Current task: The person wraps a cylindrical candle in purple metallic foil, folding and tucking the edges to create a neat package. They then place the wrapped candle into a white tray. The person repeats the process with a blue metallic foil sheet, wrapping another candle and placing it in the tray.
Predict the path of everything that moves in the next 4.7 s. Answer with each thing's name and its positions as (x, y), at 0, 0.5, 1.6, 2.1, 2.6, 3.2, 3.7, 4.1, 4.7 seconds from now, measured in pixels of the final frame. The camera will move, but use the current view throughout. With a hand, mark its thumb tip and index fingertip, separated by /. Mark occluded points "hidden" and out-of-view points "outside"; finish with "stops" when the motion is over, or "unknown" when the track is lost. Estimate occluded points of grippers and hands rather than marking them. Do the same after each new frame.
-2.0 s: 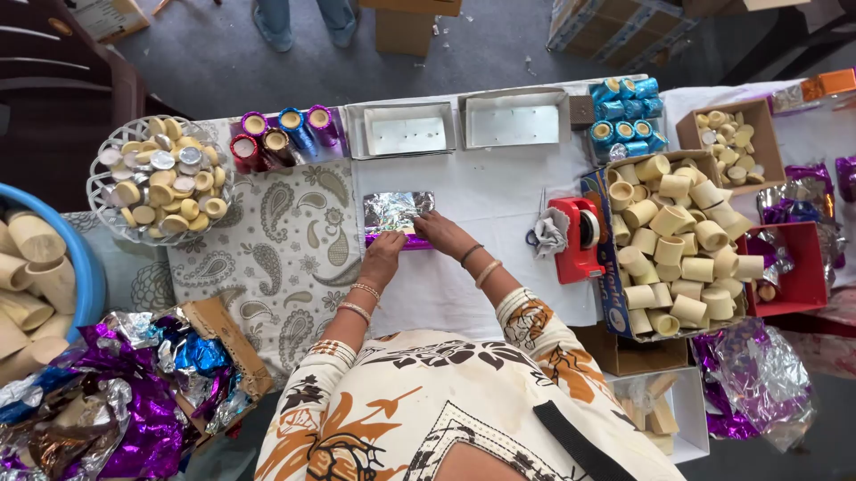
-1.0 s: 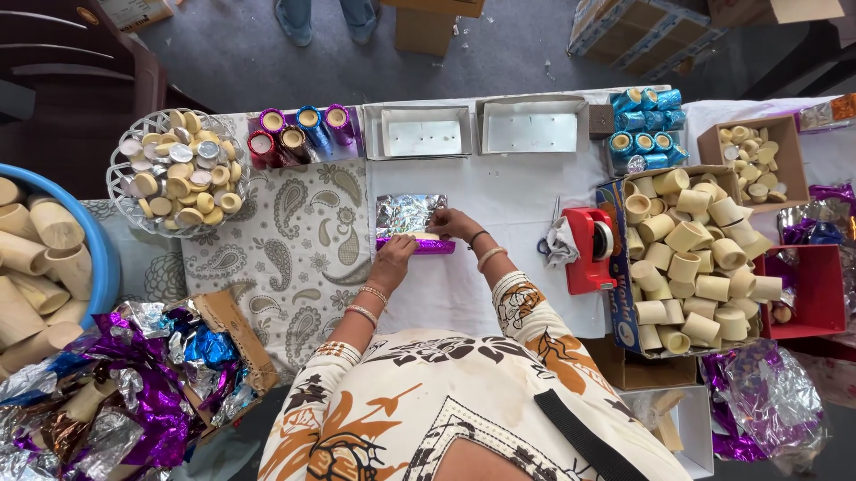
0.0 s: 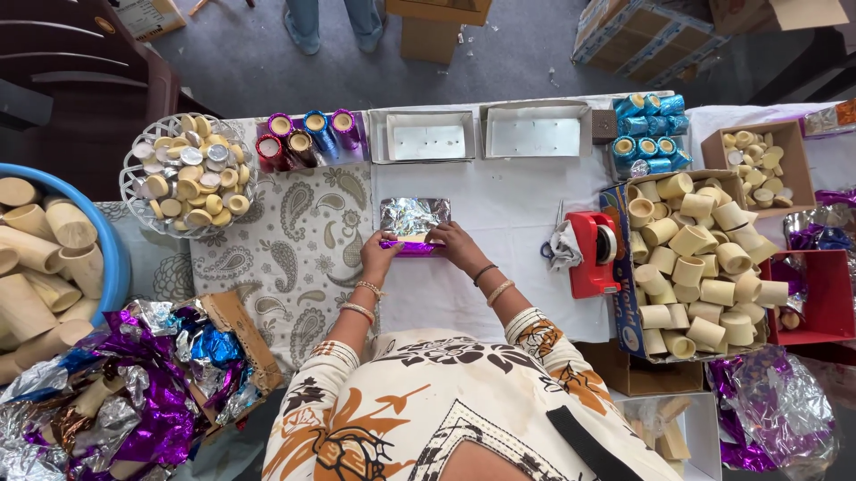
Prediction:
right hand: (432, 250)/(427, 240) (495, 255)/(499, 242) (616, 285)/(614, 289) (603, 289)/(609, 290) (569, 302)/(571, 301) (407, 239)/(408, 236) (408, 237)/(412, 238) (418, 231)/(418, 225) (427, 215)/(417, 191)

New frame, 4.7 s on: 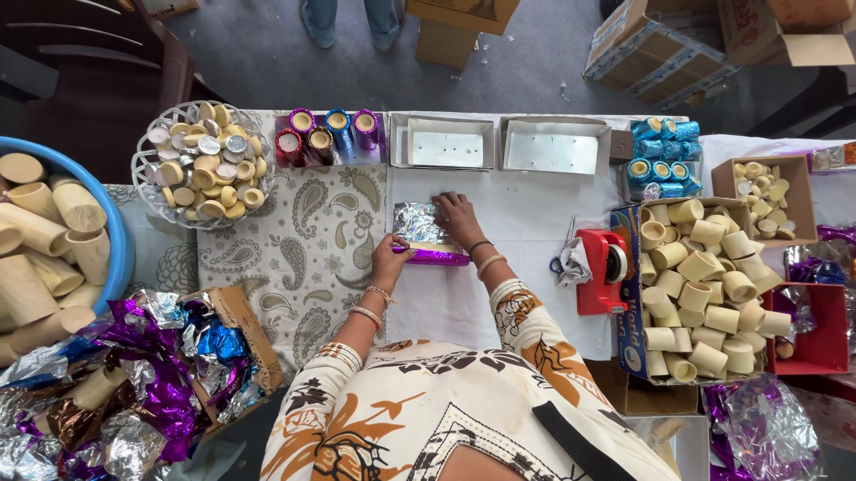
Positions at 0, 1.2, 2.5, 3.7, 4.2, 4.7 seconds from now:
purple and silver foil sheet: (427, 232) (433, 251) (435, 247) (424, 252) (419, 246) (430, 233)
cream cylindrical candle: (431, 247) hidden hidden hidden (428, 275) (425, 289)
left hand: (414, 251)/(405, 245) (411, 252)/(415, 231) (407, 257)/(421, 242) (403, 268)/(409, 236) (398, 257)/(387, 238) (395, 274)/(407, 262)
right hand: (439, 220)/(432, 195) (437, 269)/(429, 259) (440, 268)/(429, 256) (438, 252)/(425, 227) (451, 232)/(459, 221) (428, 303)/(425, 275)

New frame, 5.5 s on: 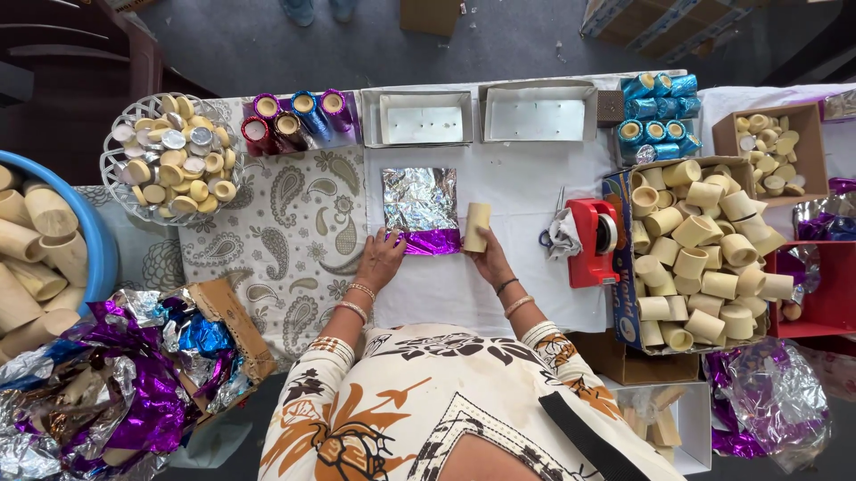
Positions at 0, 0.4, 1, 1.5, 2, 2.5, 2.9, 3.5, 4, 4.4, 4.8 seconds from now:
cream cylindrical candle: (476, 227) (421, 222) (421, 219) (419, 217) (419, 215) (424, 219) stops
left hand: (401, 256)/(402, 242) (395, 251)/(401, 240) (405, 240)/(404, 236) (401, 228)/(400, 223) (401, 220)/(397, 215) (400, 221)/(397, 219) (400, 222)/(397, 220) (395, 214)/(405, 204) (406, 214)/(411, 213) (411, 215)/(408, 214) (409, 213)/(419, 209)
right hand: (479, 227)/(469, 223) (424, 236)/(417, 207) (425, 237)/(422, 221) (434, 228)/(426, 218) (434, 219)/(432, 198) (445, 211)/(444, 200) (435, 241)/(422, 224) (434, 236)/(419, 217) stops

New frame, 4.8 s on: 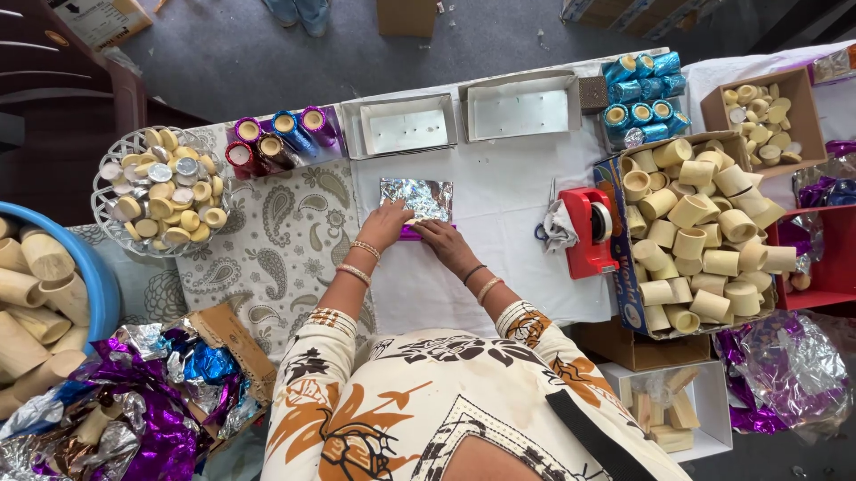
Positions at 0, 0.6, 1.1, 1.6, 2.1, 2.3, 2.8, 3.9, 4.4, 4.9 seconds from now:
left hand: (399, 220)/(409, 216) (396, 215)/(397, 216) (403, 274)/(405, 262) (417, 331)/(416, 303) (372, 334)/(373, 322) (416, 314)/(415, 288) (416, 302)/(413, 301) (361, 302)/(361, 294) (405, 242)/(413, 228) (407, 243)/(416, 233)
right hand: (424, 240)/(412, 223) (427, 235)/(409, 219) (424, 235)/(408, 221) (420, 232)/(404, 218) (419, 233)/(403, 219) (421, 233)/(404, 219) (419, 235)/(404, 221) (422, 234)/(406, 221) (425, 226)/(421, 210) (423, 200)/(419, 182)

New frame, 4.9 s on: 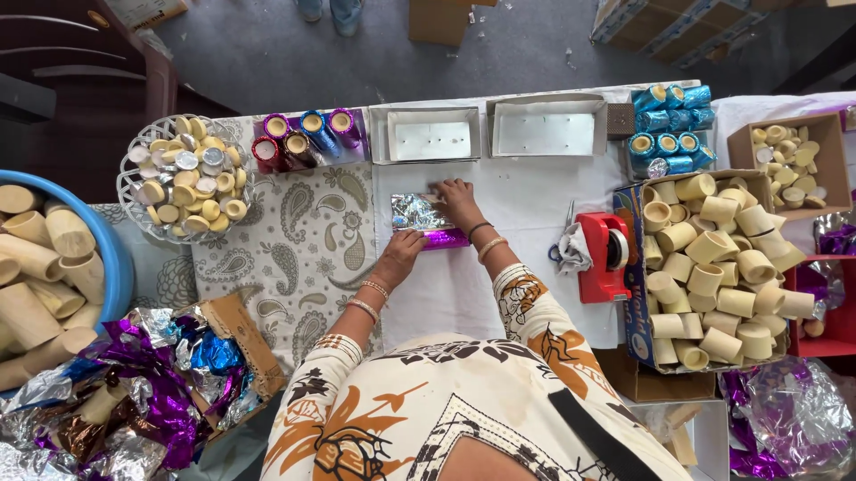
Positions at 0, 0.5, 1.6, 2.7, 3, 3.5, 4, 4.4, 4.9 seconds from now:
left hand: (416, 248)/(426, 238) (411, 248)/(423, 237) (401, 235)/(411, 220) (416, 246)/(418, 242) (417, 246)/(419, 241) (414, 243)/(421, 232) (416, 242)/(422, 232) (412, 244)/(421, 230) (417, 242)/(429, 224)
right hand: (435, 206)/(433, 188) (439, 224)/(437, 224) (445, 248)/(436, 234) (446, 249)/(440, 243) (446, 251)/(438, 242) (461, 243)/(462, 237) (448, 243)/(434, 229) stops

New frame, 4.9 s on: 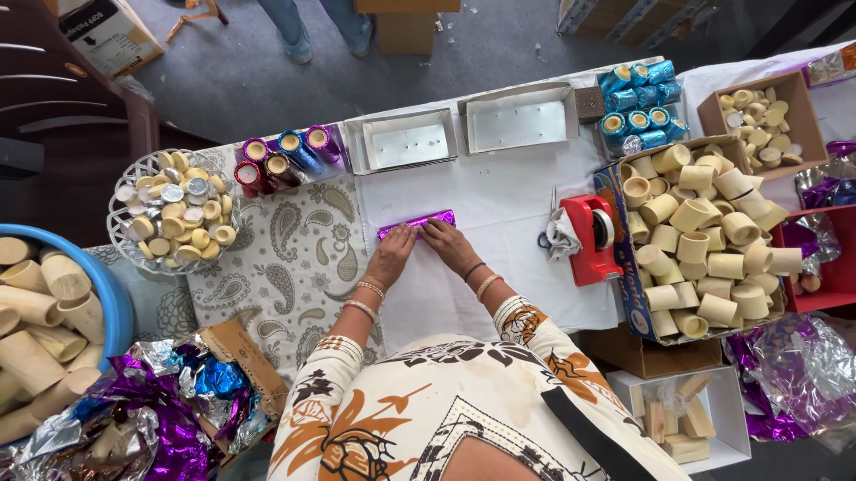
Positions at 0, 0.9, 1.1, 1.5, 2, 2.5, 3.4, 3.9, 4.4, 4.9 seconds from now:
right hand: (433, 239)/(421, 227) (621, 261)/(623, 260) (610, 262)/(614, 263) (613, 263)/(615, 263) (607, 275)/(612, 276) (548, 295)/(546, 294) (415, 229)/(417, 227) (417, 231)/(423, 223) (425, 234)/(428, 214) (420, 241)/(435, 212)

